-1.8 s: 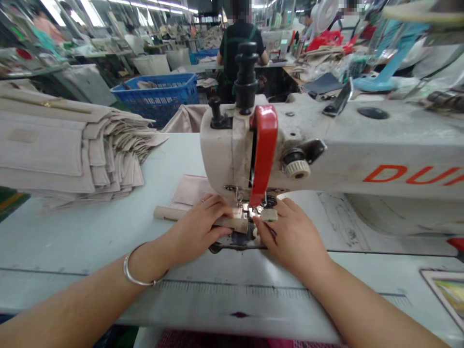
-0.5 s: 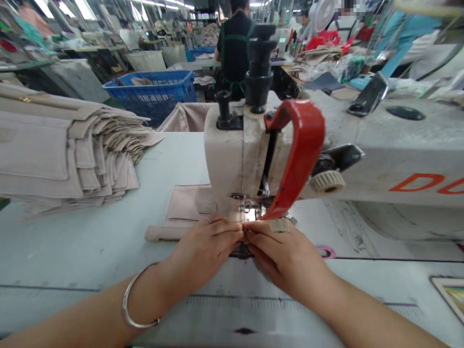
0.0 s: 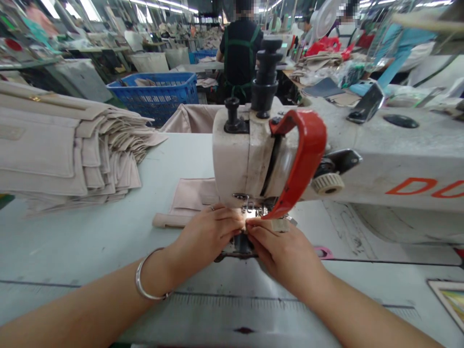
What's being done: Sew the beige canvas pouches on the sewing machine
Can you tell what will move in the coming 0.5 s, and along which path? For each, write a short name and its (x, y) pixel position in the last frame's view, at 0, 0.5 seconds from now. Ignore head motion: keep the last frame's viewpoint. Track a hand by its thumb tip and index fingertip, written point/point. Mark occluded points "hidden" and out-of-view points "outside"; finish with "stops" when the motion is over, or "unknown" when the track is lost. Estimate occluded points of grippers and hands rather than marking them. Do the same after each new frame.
left hand: (243, 228)/(250, 226) (242, 218)/(244, 218)

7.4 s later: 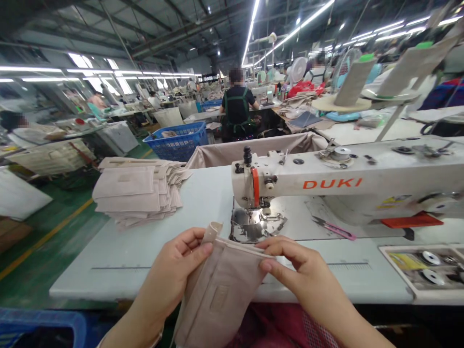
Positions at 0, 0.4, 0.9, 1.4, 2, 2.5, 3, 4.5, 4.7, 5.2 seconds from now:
beige canvas pouch: (220, 288) (229, 276) (240, 292) (241, 298) (241, 303) (215, 233) (219, 236) (223, 234) stops
left hand: (214, 245)/(216, 236) (212, 249)/(211, 238) (220, 265)/(219, 252) (221, 262)/(219, 257) (220, 262)/(225, 264) unknown
right hand: (262, 262)/(262, 263) (271, 264)/(284, 267) (262, 264)/(269, 273) (264, 268)/(274, 283) (266, 274)/(270, 284) (244, 240)/(240, 241) (256, 243)/(247, 238) (277, 245)/(258, 238) (279, 230)/(270, 225) (262, 251)/(256, 251)

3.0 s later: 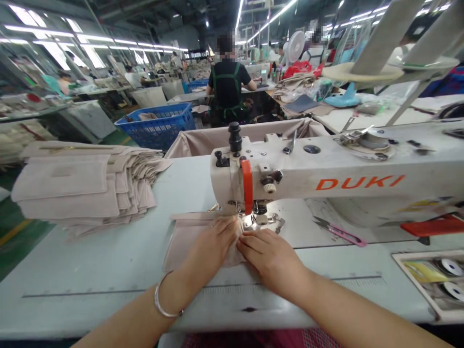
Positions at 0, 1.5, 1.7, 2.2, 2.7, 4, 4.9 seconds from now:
beige canvas pouch: (203, 240) (208, 236) (206, 234) (208, 234) (207, 227) (207, 222) (206, 223)
pink thread snips: (341, 232) (341, 232) (341, 232) (341, 232) (341, 232) (266, 233) hidden
left hand: (234, 232)/(242, 224) (240, 263)/(244, 227) (232, 255)/(247, 237) (234, 249)/(250, 237) (239, 252)/(249, 236) (233, 237)/(238, 232) (231, 236)/(241, 230)
right hand: (246, 253)/(235, 246) (273, 257)/(249, 248) (274, 235)/(264, 229) (254, 265)/(246, 265) (255, 261)/(244, 258) (258, 233)/(252, 231) (253, 236)/(243, 229)

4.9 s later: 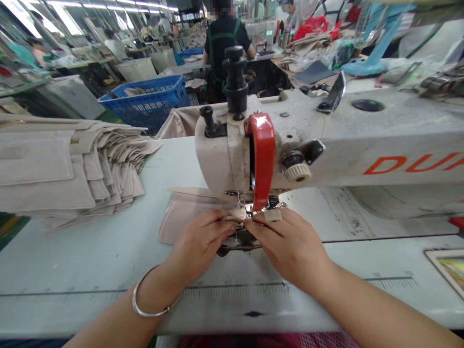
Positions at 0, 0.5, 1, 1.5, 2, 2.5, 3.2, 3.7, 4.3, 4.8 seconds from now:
beige canvas pouch: (200, 217) (200, 218) (203, 221) (205, 220) (205, 221) (204, 221) (201, 215) (200, 201) (199, 196) (196, 256)
left hand: (231, 231)/(243, 224) (233, 232)/(244, 227) (235, 246)/(242, 238) (238, 254)/(250, 247) (239, 254)/(249, 251) (239, 253)/(249, 250) (238, 246)/(248, 243) (239, 224)/(247, 222) (236, 208)/(242, 208) (233, 223)/(243, 219)
right hand: (258, 232)/(245, 224) (258, 233)/(241, 231) (268, 263)/(260, 253) (260, 264)/(248, 259) (265, 263)/(252, 263) (264, 265)/(248, 259) (261, 265)/(241, 253) (256, 243)/(242, 228) (253, 240)/(243, 232) (256, 242)/(246, 238)

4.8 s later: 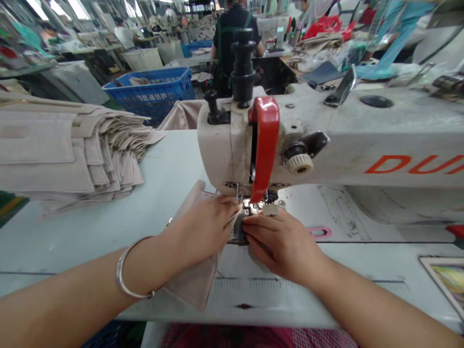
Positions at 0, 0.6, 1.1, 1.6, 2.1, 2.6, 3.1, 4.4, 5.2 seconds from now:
beige canvas pouch: (192, 246) (193, 251) (197, 262) (214, 262) (215, 258) (218, 252) (214, 245) (215, 239) (216, 246)
left hand: (231, 217)/(241, 214) (230, 215)/(238, 222) (230, 218)/(235, 225) (213, 226)/(206, 206) (182, 242)/(211, 259) (221, 297)/(260, 260) (219, 284)/(252, 256) (224, 277)/(251, 249) (233, 297)/(249, 284)
right hand: (252, 237)/(243, 233) (247, 247)/(233, 229) (251, 244)/(239, 234) (254, 245)/(240, 231) (248, 258)/(239, 245) (254, 321)/(258, 332) (255, 316)/(250, 320) (283, 293)/(282, 310) (265, 319)/(254, 309)

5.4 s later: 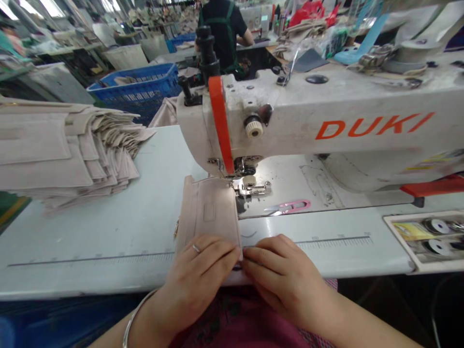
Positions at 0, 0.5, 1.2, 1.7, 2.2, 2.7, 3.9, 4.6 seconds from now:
beige canvas pouch: (208, 222) (208, 222) (207, 221) (205, 205) (204, 188) (201, 173) (179, 188) (194, 221)
left hand: (227, 264)/(242, 254) (231, 261)/(242, 258) (231, 264)/(242, 265) (229, 241)/(238, 241) (226, 216)/(236, 214) (226, 197)/(236, 195) (228, 216)/(229, 195) (229, 236)/(235, 220)
right hand: (252, 274)/(242, 270) (256, 273)/(241, 266) (249, 272)/(236, 262) (247, 250)/(231, 241) (242, 228)/(232, 221) (242, 210)/(233, 201) (245, 211)/(234, 207) (247, 221)/(237, 221)

